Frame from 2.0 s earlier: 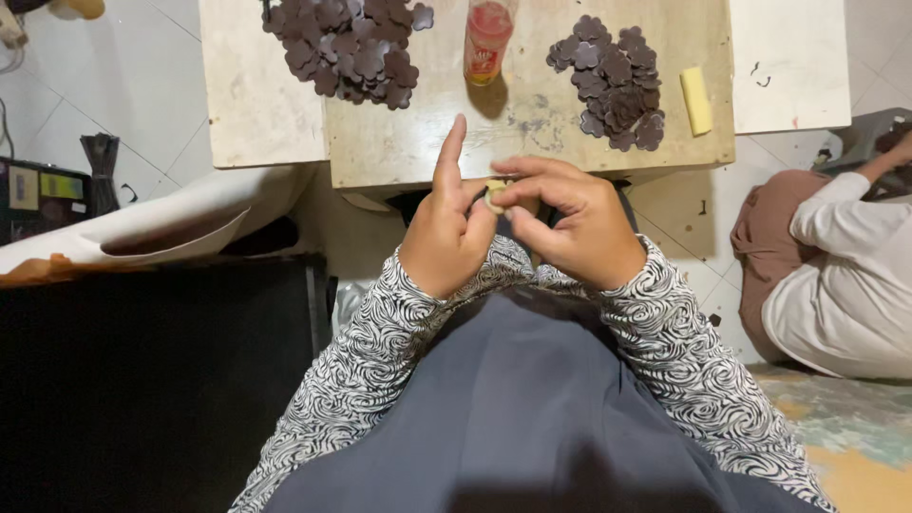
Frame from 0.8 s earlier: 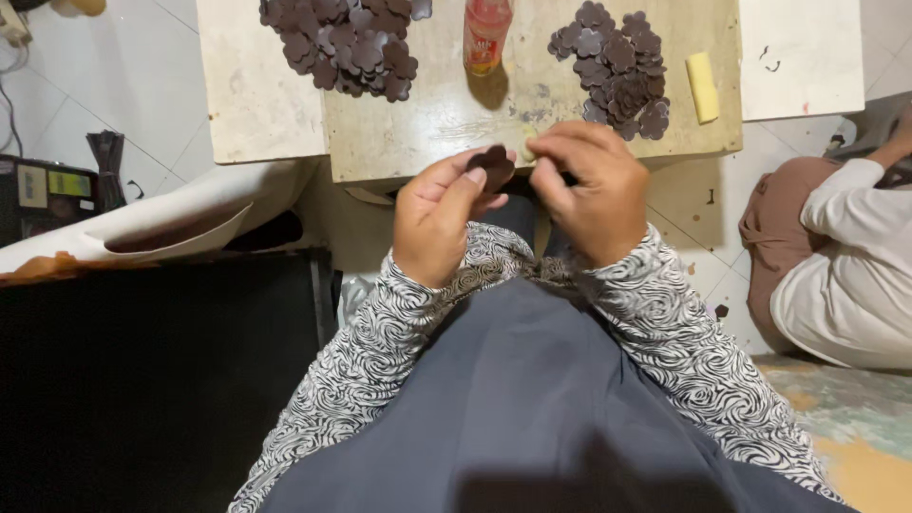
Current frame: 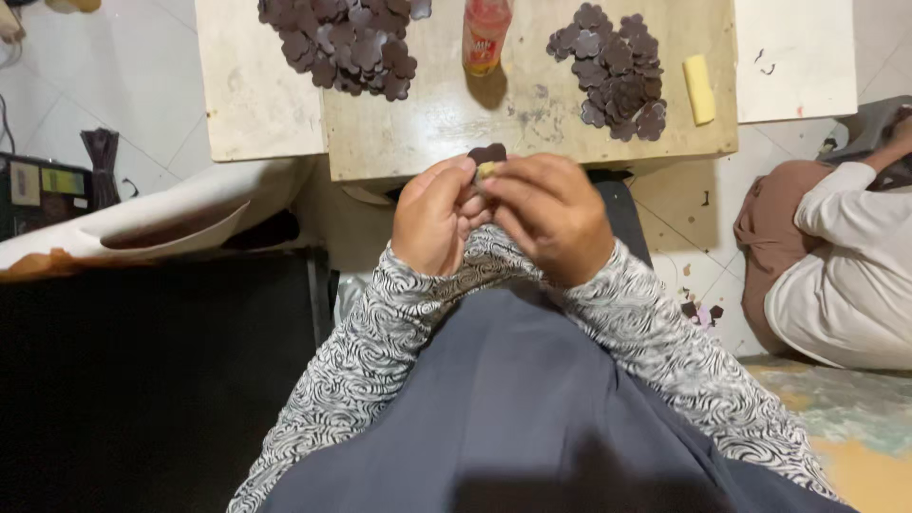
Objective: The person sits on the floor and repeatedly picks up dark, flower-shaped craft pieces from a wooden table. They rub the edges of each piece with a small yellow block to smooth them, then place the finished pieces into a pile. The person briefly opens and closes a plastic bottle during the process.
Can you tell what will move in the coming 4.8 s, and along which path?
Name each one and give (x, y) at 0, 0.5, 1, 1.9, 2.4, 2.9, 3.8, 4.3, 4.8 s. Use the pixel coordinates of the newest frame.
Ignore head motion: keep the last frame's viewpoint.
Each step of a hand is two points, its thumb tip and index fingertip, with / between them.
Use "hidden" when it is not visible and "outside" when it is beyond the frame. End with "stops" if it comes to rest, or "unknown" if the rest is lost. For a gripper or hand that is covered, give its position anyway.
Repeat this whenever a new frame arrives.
small yellow sponge piece: (486, 171) (476, 179) (558, 206) (571, 200) (568, 202) (572, 191) (547, 104) (526, 121) (493, 144)
dark brown flower cutout: (487, 160) (478, 164) (435, 153) hidden hidden hidden hidden hidden hidden
dark brown flower cutout: hidden hidden hidden hidden (560, 71) (529, 79) (500, 126) (490, 124) (501, 120)
left hand: (468, 150)/(489, 165) (453, 165)/(475, 169) (423, 148)/(441, 149) (570, 80)/(554, 70) (572, 78)/(549, 60) (537, 76)/(524, 72) (482, 140)/(503, 106) (469, 143)/(490, 109) (474, 135)/(499, 108)
right hand: (499, 200)/(494, 178) (480, 210)/(477, 188) (570, 204)/(559, 196) (586, 194)/(571, 184) (581, 193)/(569, 182) (584, 182)/(569, 171) (563, 121)/(559, 89) (546, 156)/(537, 122) (512, 182)/(501, 162)

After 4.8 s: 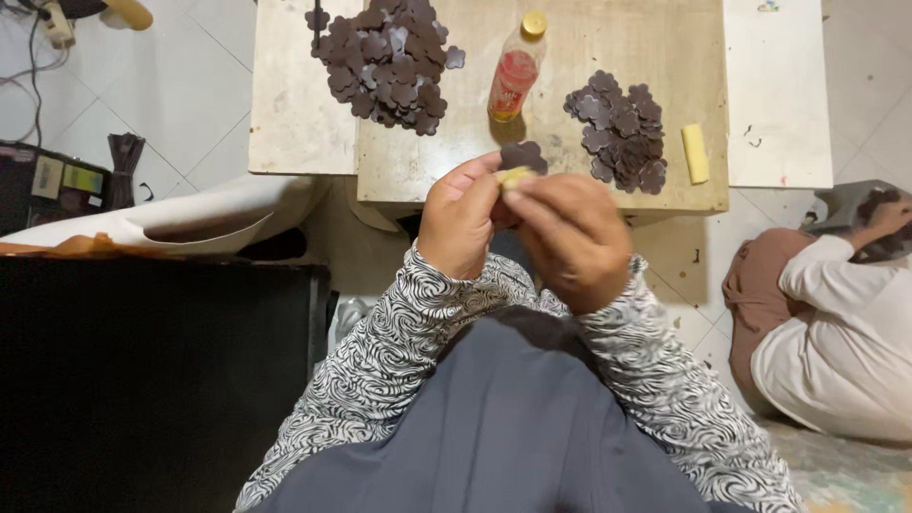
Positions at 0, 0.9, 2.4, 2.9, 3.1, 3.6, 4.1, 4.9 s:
small yellow sponge piece: (516, 180) (511, 176) (537, 161) (505, 159) (516, 169) (525, 199) (533, 191) (516, 183)
dark brown flower cutout: (522, 161) (517, 198) (518, 185) (491, 172) (482, 168) (496, 171) (509, 175) (515, 173)
left hand: (496, 171)/(521, 151) (508, 193)/(533, 174) (497, 188)/(519, 164) (489, 185)/(510, 172) (472, 169)/(482, 134) (494, 201)/(522, 180) (492, 185)/(510, 153) (497, 183)/(514, 160)
right hand: (529, 215)/(523, 195) (537, 194)/(526, 172) (553, 193)/(547, 171) (534, 207)/(544, 164) (533, 208)/(553, 156) (532, 230)/(537, 211) (543, 202)/(563, 171) (523, 207)/(524, 184)

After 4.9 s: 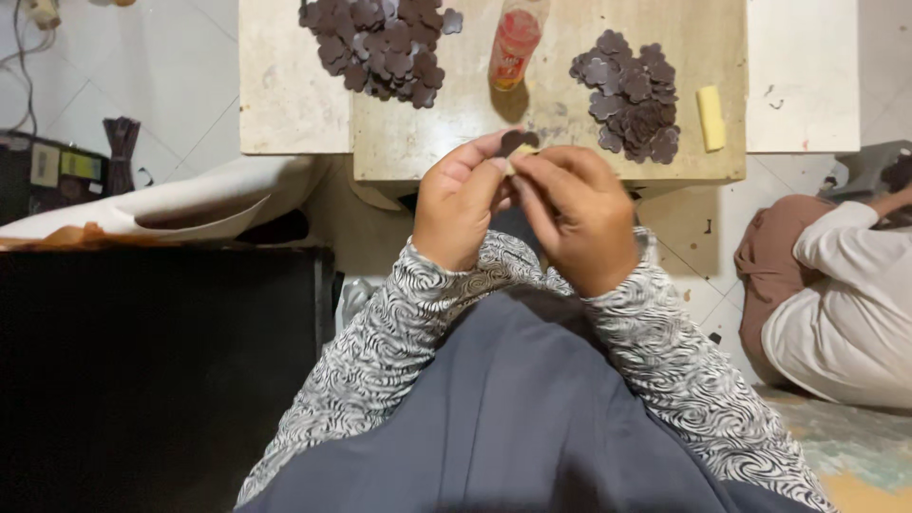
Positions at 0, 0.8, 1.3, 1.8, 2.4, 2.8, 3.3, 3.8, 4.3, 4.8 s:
small yellow sponge piece: (519, 155) (518, 157) (561, 163) (537, 150) (516, 142) (520, 147) (532, 149) (543, 151) (535, 168) (544, 161)
dark brown flower cutout: (517, 145) (519, 181) (534, 161) (518, 172) (505, 169) (505, 158) (503, 164) (514, 172) (513, 169) (520, 171)
left hand: (498, 157)/(517, 131) (510, 168)/(529, 153) (525, 177)/(531, 139) (516, 176)/(535, 159) (516, 170)/(540, 153) (502, 165)/(529, 147) (484, 171)/(515, 152) (494, 173)/(515, 149) (519, 180)/(532, 149) (511, 185)/(528, 160)
right hand: (527, 181)/(527, 157) (534, 174)/(537, 142) (551, 162)/(550, 144) (547, 166)/(547, 137) (541, 183)/(521, 155) (535, 188)/(525, 160) (541, 177)/(535, 156) (556, 178)/(549, 155) (541, 177)/(536, 161) (558, 160)/(552, 140)

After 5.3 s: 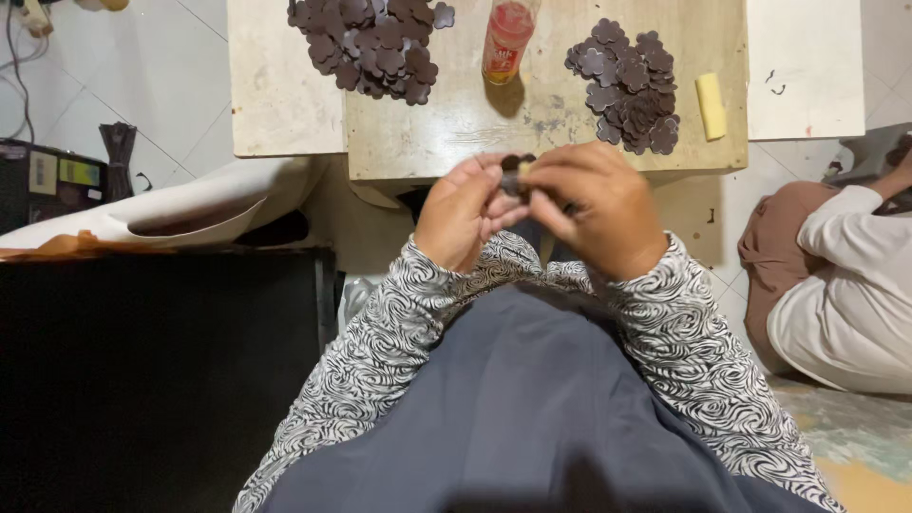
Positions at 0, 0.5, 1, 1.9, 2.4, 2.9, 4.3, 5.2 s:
small yellow sponge piece: (523, 171) (510, 162) (519, 162) (536, 163) (514, 167) (498, 184) (532, 150) (534, 157)
dark brown flower cutout: (513, 171) (498, 158) (507, 191) (511, 187) (493, 170) (497, 162) (503, 174) (496, 160)
left hand: (495, 164)/(519, 158) (492, 167)/(505, 127) (507, 195)/(523, 146) (496, 195)/(494, 128) (483, 178)/(483, 124) (483, 171)/(482, 123) (499, 179)/(516, 145) (483, 174)/(501, 121)
right hand: (534, 192)/(530, 174) (526, 190)/(519, 171) (522, 184)/(512, 162) (544, 167)/(534, 141) (527, 190)/(520, 171) (515, 194)/(523, 177) (546, 160)/(572, 142) (547, 175)/(573, 165)

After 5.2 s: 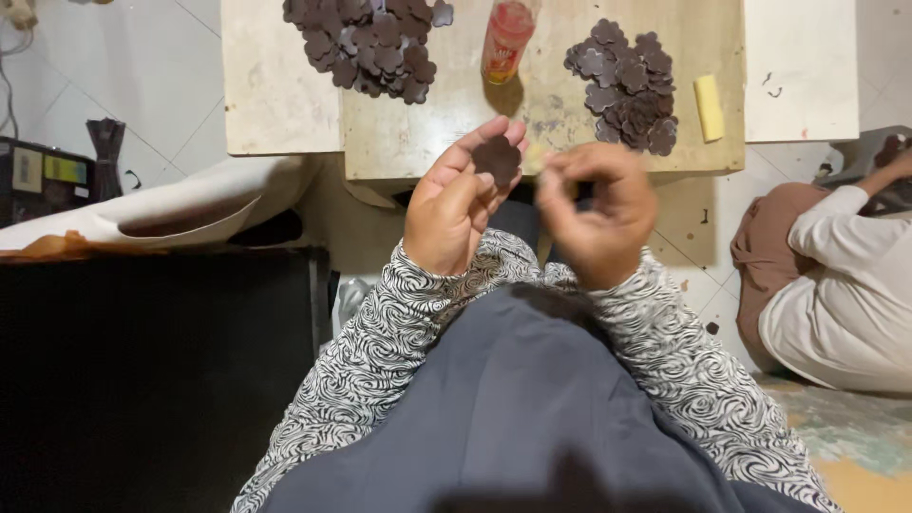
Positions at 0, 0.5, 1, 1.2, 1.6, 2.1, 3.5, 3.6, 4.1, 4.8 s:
small yellow sponge piece: (534, 158) (501, 162) (511, 163) (544, 149) (524, 181) (538, 149) (542, 159) (505, 180) (508, 174) (505, 199)
dark brown flower cutout: (496, 161) (489, 163) (484, 161) (498, 169) (509, 180) (516, 176) (521, 187) (521, 185) (517, 179) (513, 171)
left hand: (483, 175)/(501, 121) (485, 176)/(500, 127) (476, 169)/(491, 122) (487, 182)/(479, 125) (501, 189)/(465, 104) (511, 181)/(527, 160) (507, 196)/(529, 173) (512, 198)/(535, 177) (517, 201)/(543, 180) (487, 169)/(514, 158)
right hand: (547, 177)/(574, 167) (520, 182)/(530, 172) (522, 183)/(530, 176) (552, 160)/(566, 140) (538, 180)/(536, 171) (551, 166)/(553, 147) (559, 183)/(561, 159) (534, 204)/(530, 178) (534, 188)/(537, 170) (516, 214)/(524, 187)

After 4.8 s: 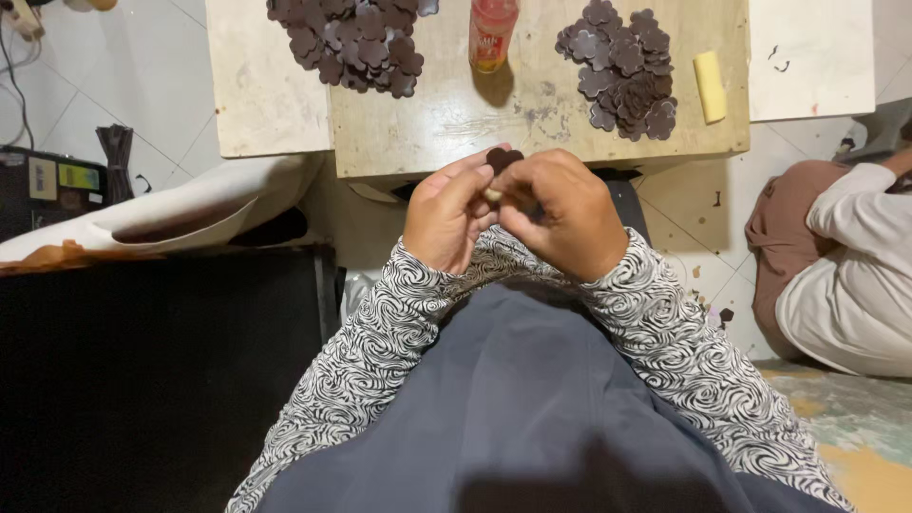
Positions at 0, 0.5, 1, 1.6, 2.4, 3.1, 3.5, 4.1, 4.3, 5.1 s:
small yellow sponge piece: (493, 192) (500, 165) (545, 165) (561, 153) (553, 154) (558, 185) (551, 191) (554, 188) (555, 188) (576, 172)
dark brown flower cutout: (503, 162) (493, 146) (445, 131) hidden hidden hidden hidden hidden hidden hidden
left hand: (476, 162)/(504, 149) (471, 155)/(487, 138) (430, 129)/(436, 126) (550, 162)/(547, 158) (534, 158)/(532, 162) (431, 66)/(432, 53) (448, 40)/(464, 24) (395, 8)/outside (347, 49)/(346, 14) (579, 97)/(565, 81)
right hand: (506, 208)/(511, 179) (513, 192)/(525, 193) (562, 166)/(559, 145) (560, 169)/(582, 138) (549, 181)/(569, 158) (574, 192)/(568, 186) (568, 196)/(559, 190) (566, 194)/(561, 185) (554, 195)/(559, 187) (571, 174)/(579, 146)

